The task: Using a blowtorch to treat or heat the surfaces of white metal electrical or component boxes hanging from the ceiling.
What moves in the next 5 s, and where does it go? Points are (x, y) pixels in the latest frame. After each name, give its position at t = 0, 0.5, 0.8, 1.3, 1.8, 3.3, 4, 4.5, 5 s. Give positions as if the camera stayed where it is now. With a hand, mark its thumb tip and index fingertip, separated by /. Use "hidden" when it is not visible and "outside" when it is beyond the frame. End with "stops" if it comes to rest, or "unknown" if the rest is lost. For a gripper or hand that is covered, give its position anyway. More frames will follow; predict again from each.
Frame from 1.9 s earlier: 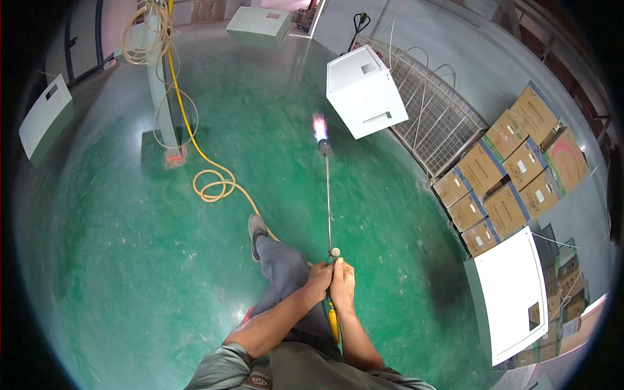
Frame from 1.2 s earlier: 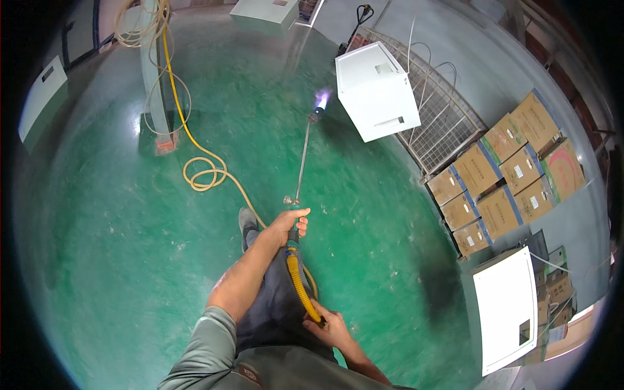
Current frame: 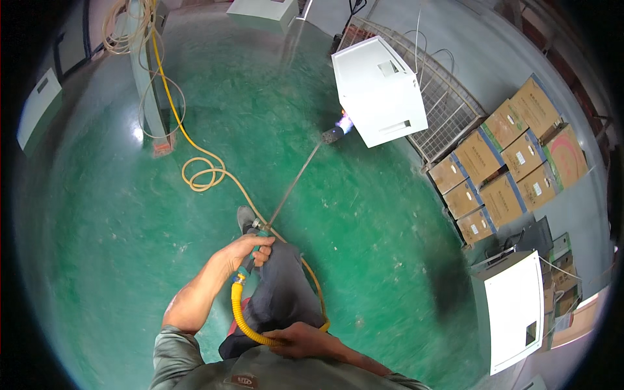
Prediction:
long gas blowtorch with teal handle: (284, 201) (276, 217) (274, 201) (277, 210) (297, 216) (337, 144) (322, 194) (336, 225) (343, 215)
yellow gas hose: (241, 188) (246, 194) (247, 198) (253, 199) (253, 201) (279, 222) (267, 205) (268, 210) (268, 214)
left hand: (272, 239)/(265, 245) (259, 263)/(252, 268) (260, 243)/(254, 248) (254, 271)/(246, 274) (265, 281)/(256, 281) (325, 179)/(315, 178) (287, 258)/(279, 258) (284, 306)/(277, 304) (303, 282)/(294, 282)
right hand: (274, 351)/(263, 334) (266, 366)/(254, 355) (269, 360)/(258, 347) (261, 373)/(248, 361) (256, 373)/(244, 361) (276, 288)/(278, 260) (273, 291)/(277, 262) stops

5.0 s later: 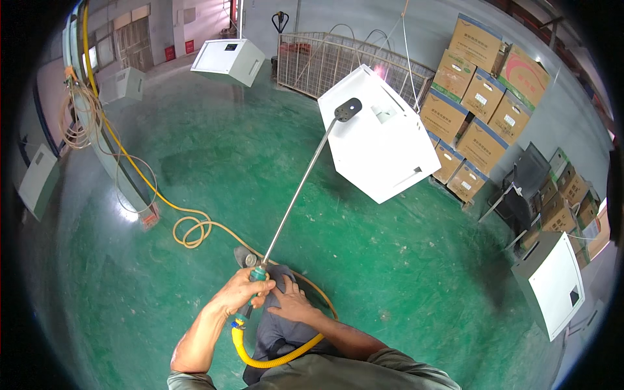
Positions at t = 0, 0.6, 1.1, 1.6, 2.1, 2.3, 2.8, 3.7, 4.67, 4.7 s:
long gas blowtorch with teal handle: (289, 210) (280, 222) (306, 224) (351, 186) (491, 280) (484, 294) (479, 301) (478, 298) (495, 301) (496, 302)
yellow gas hose: (234, 236) (234, 237) (249, 242) (294, 264) (313, 278) (313, 276) (268, 255) (310, 269) (314, 276) (315, 276)
left hand: (273, 284)/(266, 287) (291, 272)/(287, 273) (312, 272)/(308, 275) (352, 295)/(347, 288) (354, 314)/(360, 299) (359, 327)/(371, 308) (271, 340)/(355, 330) (337, 290)/(352, 309) (347, 309)/(353, 325) (346, 310)/(353, 325)
right hand: (271, 310)/(267, 281) (300, 281)/(288, 277) (302, 289)/(306, 278) (317, 312)/(333, 289) (426, 298)/(428, 303) (432, 305)/(432, 309) (442, 310)/(441, 315) (440, 314)/(440, 319) (464, 315)/(464, 318) (463, 316)/(462, 319)

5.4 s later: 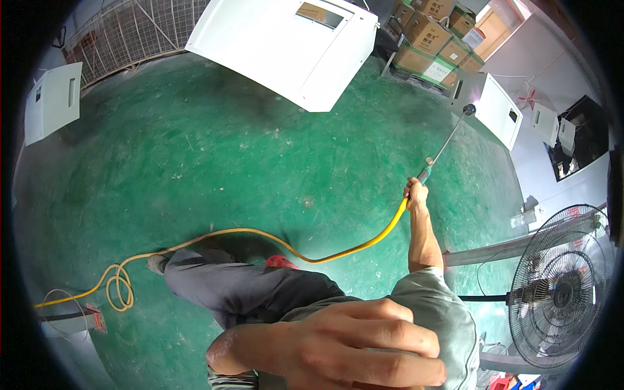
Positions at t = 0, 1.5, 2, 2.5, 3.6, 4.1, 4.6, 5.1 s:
long gas blowtorch with teal handle: (441, 151) (287, 150) (289, 173) (246, 161) (157, 139) (164, 135) (187, 118) (175, 112)
yellow gas hose: (239, 230) (150, 274) (151, 263) (118, 272) (113, 271) (112, 266) (118, 260) (121, 259)
left hand: outside (194, 265)/(192, 264) (193, 264)/(190, 263) (194, 262)/(189, 265) (179, 267)/(177, 270) stops
right hand: (410, 177)/(412, 181) (320, 266)/(325, 259) (330, 264)/(334, 260) (296, 251)/(295, 243) (205, 198)/(206, 195) (206, 192)/(205, 186) (225, 166)/(226, 161) (210, 151)/(212, 149)

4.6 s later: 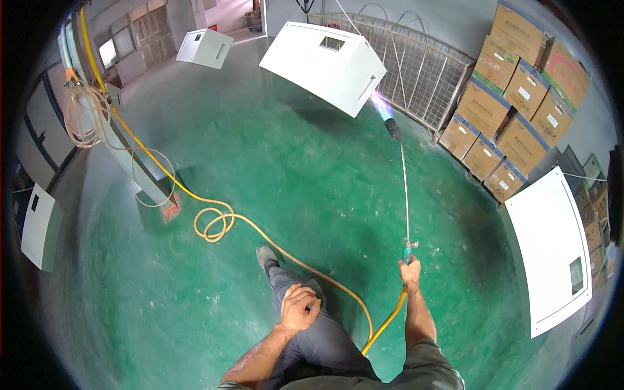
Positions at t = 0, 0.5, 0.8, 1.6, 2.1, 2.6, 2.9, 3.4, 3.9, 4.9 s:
long gas blowtorch with teal handle: (407, 200) (401, 185) (400, 179) (388, 215) (371, 210) (388, 232) (406, 253) (419, 270) (451, 261) (588, 276)
yellow gas hose: (256, 228) (258, 229) (262, 230) (259, 233) (250, 238) (246, 242) (245, 242) (255, 248) (310, 286) (351, 292)
left hand: (317, 302)/(316, 302) (320, 302)/(318, 303) (320, 303)/(320, 302) (321, 303)/(320, 301) (317, 303)/(314, 302) (313, 301)/(309, 303) (314, 296)/(310, 295) (309, 290)/(304, 289) (305, 287)/(299, 286) (303, 282)/(298, 285)
right hand: (402, 260)/(405, 258) (401, 240)/(403, 239) (401, 230)/(403, 230) (392, 273)/(394, 271) (374, 274)/(375, 269) (389, 303)/(390, 297) (401, 320)/(402, 314) (412, 351)/(416, 347) (429, 345)/(431, 346) (571, 288)/(568, 292)

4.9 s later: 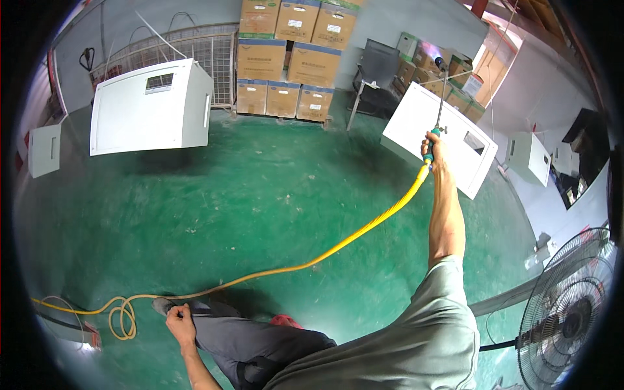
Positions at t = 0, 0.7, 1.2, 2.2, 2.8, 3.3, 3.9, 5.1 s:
long gas blowtorch with teal handle: (440, 110) (453, 130) (430, 188) (414, 253) (396, 248) (426, 245) (399, 245) (260, 205)
yellow gas hose: (224, 285) (227, 288) (223, 292) (225, 293) (228, 291) (226, 292) (211, 293) (141, 305)
right hand: (427, 132)/(427, 136) (438, 158)/(437, 164) (380, 269)/(387, 268) (372, 313)/(375, 313) (363, 302)/(366, 304) (374, 302)/(379, 301) (367, 304)/(372, 306) (299, 298)/(302, 293)

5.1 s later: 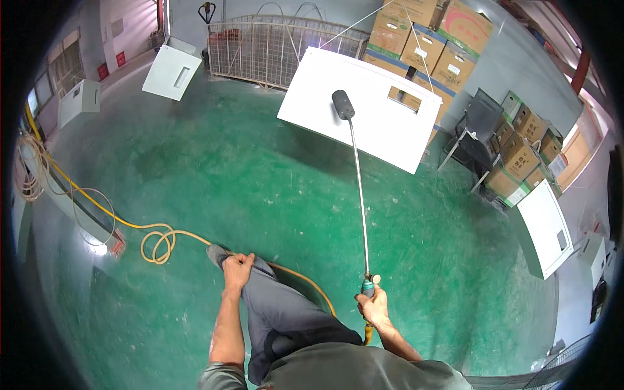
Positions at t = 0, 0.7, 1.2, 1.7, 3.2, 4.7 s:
long gas blowtorch with teal handle: (362, 205) (367, 248) (409, 266) (377, 252) (218, 136) (243, 166)
yellow gas hose: (207, 242) (204, 240) (205, 239) (203, 239) (161, 230) (170, 225)
left hand: (251, 255)/(248, 262) (251, 254)/(246, 260) (251, 252)/(246, 259) (251, 254)/(245, 261) (257, 292)/(245, 276) (247, 293)/(237, 276)
right hand: (358, 296)/(362, 294) (371, 333)/(376, 331) (378, 348)/(383, 347) (367, 344)/(374, 343) (234, 185)/(235, 182) (255, 222)/(258, 219)

